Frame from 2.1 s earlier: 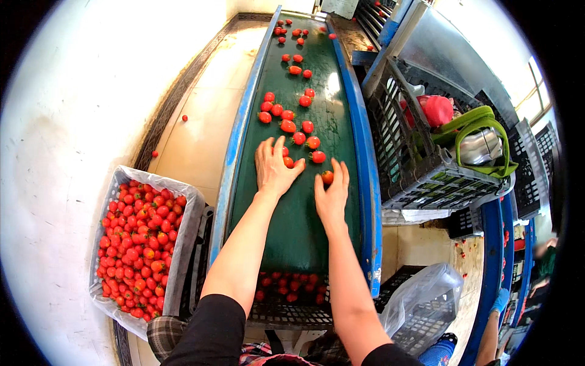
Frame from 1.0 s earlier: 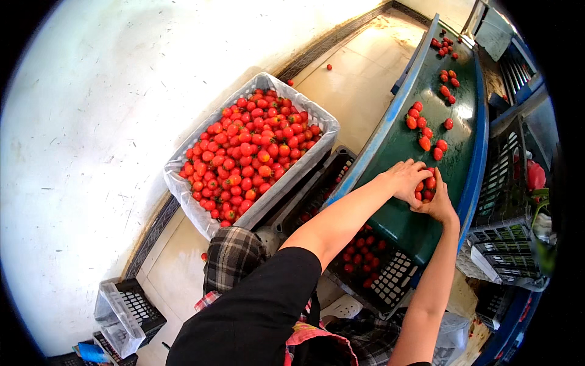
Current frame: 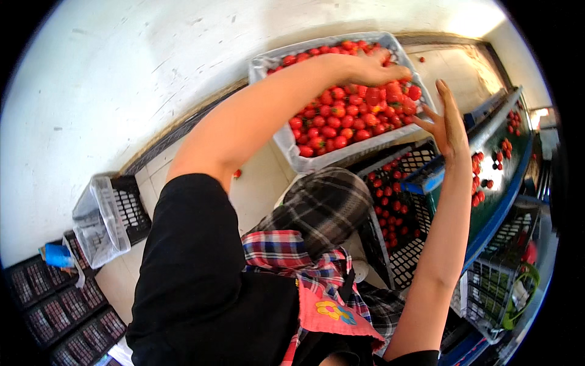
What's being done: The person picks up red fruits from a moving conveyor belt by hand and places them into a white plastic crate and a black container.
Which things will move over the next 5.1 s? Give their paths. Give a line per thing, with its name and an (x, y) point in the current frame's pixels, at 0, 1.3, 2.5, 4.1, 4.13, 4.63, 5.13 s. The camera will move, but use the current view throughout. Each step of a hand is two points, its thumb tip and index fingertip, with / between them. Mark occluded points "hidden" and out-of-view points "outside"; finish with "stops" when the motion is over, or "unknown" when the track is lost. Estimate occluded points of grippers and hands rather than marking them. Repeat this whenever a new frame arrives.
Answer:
handful of red tomatoes: hidden hidden (480, 182) (480, 182) (480, 182) (470, 182) (460, 155)
left hand: (403, 76)/(381, 55) (431, 198)/(453, 171) (444, 196)/(454, 186) (464, 185)/(470, 161) (465, 186)/(472, 162) (458, 185)/(463, 178) (450, 135)/(453, 152)
right hand: (442, 90)/(439, 87) (446, 199)/(475, 213) (446, 214)/(456, 205) (443, 222)/(454, 208) (447, 219)/(458, 207) (464, 184)/(471, 174) (464, 144)/(472, 143)

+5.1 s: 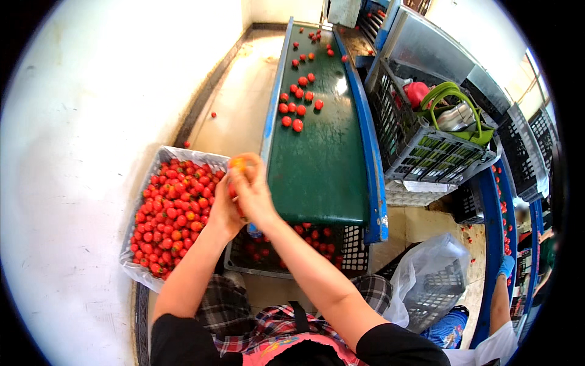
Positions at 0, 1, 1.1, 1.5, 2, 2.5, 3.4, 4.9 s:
handful of red tomatoes: hidden hidden hidden hidden (265, 157) (265, 157) (294, 158) (169, 182)
left hand: (228, 174)/(248, 174) (187, 206)/(162, 195) (189, 197)/(168, 184) (226, 185)/(216, 162) (179, 235)/(171, 225) (193, 238)/(187, 221) (306, 181)/(286, 149) (145, 176)/(144, 172)
right hand: (232, 171)/(240, 157) (306, 270)/(307, 256) (304, 272)/(304, 260) (303, 282)/(303, 270) (310, 309)/(307, 294) (272, 313)/(272, 310) (299, 172)/(318, 139) (186, 159)/(200, 133)

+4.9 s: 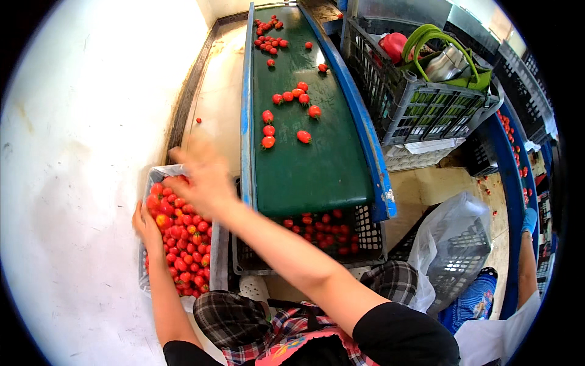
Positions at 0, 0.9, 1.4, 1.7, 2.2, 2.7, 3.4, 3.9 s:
red tomato: (303, 136) (324, 226) hidden hidden hidden hidden hidden hidden
handful of red tomatoes: (292, 95) (292, 95) (305, 117) (310, 142) (254, 213) hidden hidden hidden
handful of red tomatoes: hidden hidden hidden hidden hidden hidden (288, 119) (279, 108)
left hand: (142, 205)/(141, 200) (281, 138)/(277, 130) (304, 146)/(297, 125) (314, 158)/(314, 144) (278, 177)/(280, 165) (172, 231)/(159, 225) (191, 222)/(184, 214) (206, 229)/(201, 218)
right hand: (170, 182)/(177, 152) (328, 210)/(324, 187) (311, 141)/(311, 110) (314, 160)/(311, 143) (281, 170)/(284, 161) (284, 166)/(291, 144) (285, 123)/(292, 114) (275, 116)/(273, 101)

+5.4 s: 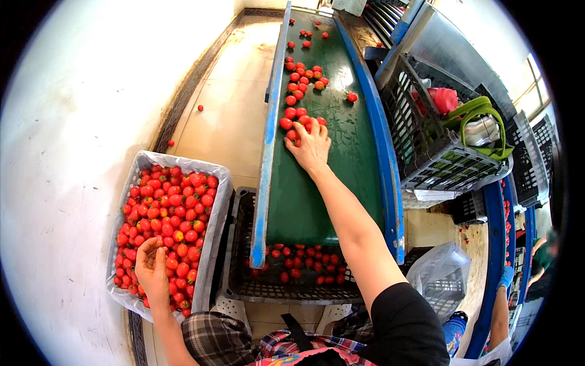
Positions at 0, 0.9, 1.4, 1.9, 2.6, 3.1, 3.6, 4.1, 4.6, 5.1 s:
handful of red tomatoes: (300, 131) (267, 199) hidden hidden hidden hidden hidden hidden hidden hidden
handful of red tomatoes: hidden (299, 151) (299, 151) (302, 140) (321, 139) (332, 193) (154, 244) hidden hidden hidden
handful of red tomatoes: hidden hidden hidden hidden (323, 121) (323, 121) (323, 121) (323, 121) (317, 169) (244, 190)
left hand: (159, 249)/(155, 238) (146, 255)/(139, 241) (264, 244)/(259, 214) (307, 164)/(294, 132) (311, 162)/(307, 126) (320, 194)/(318, 170) (143, 228)/(132, 217) (290, 187)/(293, 136) (299, 198)/(307, 155) (247, 217)/(248, 187)
right hand: (287, 141)/(296, 123) (262, 179)/(258, 169) (336, 162)/(356, 142) (343, 154)/(347, 148) (314, 159)/(325, 129) (318, 191)/(320, 169) (163, 215)/(167, 189) (323, 209)/(346, 171) (308, 191)/(322, 160) (238, 203)/(237, 172)

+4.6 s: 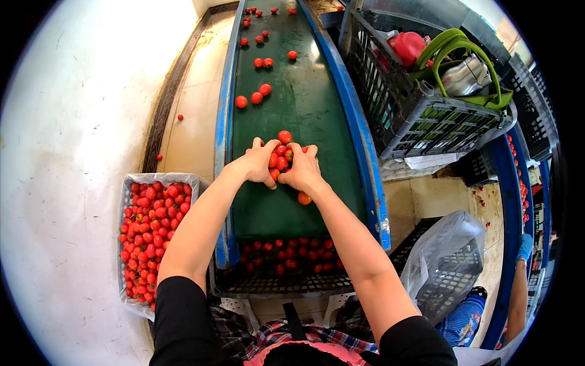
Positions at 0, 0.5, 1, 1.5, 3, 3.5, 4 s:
white-lined crate full of tomatoes: (157, 240) (157, 240) (157, 240) (157, 240) (157, 240) (166, 250) (156, 253)
handful of red tomatoes: (281, 158) (186, 202) hidden hidden hidden hidden hidden
few red tomatoes: (256, 96) (256, 96) (256, 96) (268, 126) hidden hidden hidden
few red tomatoes: hidden (270, 196) (270, 196) (325, 161) (247, 149) hidden hidden
left hand: (270, 191)/(275, 144) (204, 224)/(203, 195) (214, 229)/(206, 200) (276, 131)/(270, 120) (174, 243)/(162, 233) (178, 307)/(173, 306) (177, 296)/(170, 289)
right hand: (280, 181)/(292, 145) (188, 213)/(187, 184) (274, 189)/(291, 162) (332, 148)/(320, 151) (272, 118)/(273, 116) (146, 208)/(155, 189) (331, 256)/(337, 241)

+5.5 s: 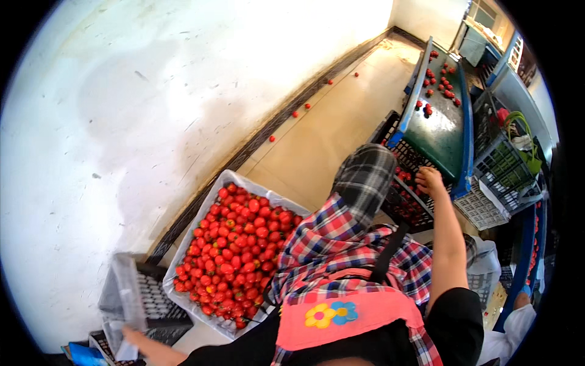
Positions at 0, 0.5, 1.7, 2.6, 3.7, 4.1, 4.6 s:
empty black crate with white liner: (142, 307) (104, 273) (363, 120) (326, 103) (296, 146) stops
handful of red tomatoes: hidden hidden hidden (449, 102) (449, 102) (438, 132) (424, 122)
left hand: (160, 301)/(153, 302) (71, 229)/(63, 219) (268, 70)/(260, 69) (193, 102)/(199, 100) (264, 117)/(259, 102) (414, 150)/(408, 118) (415, 129)/(417, 125)
right hand: (417, 165)/(415, 165) (349, 124)/(347, 119) (420, 127)/(422, 120) (317, 132)/(333, 143) (419, 144)/(433, 133) (423, 149)/(442, 133) (428, 128)/(421, 126)

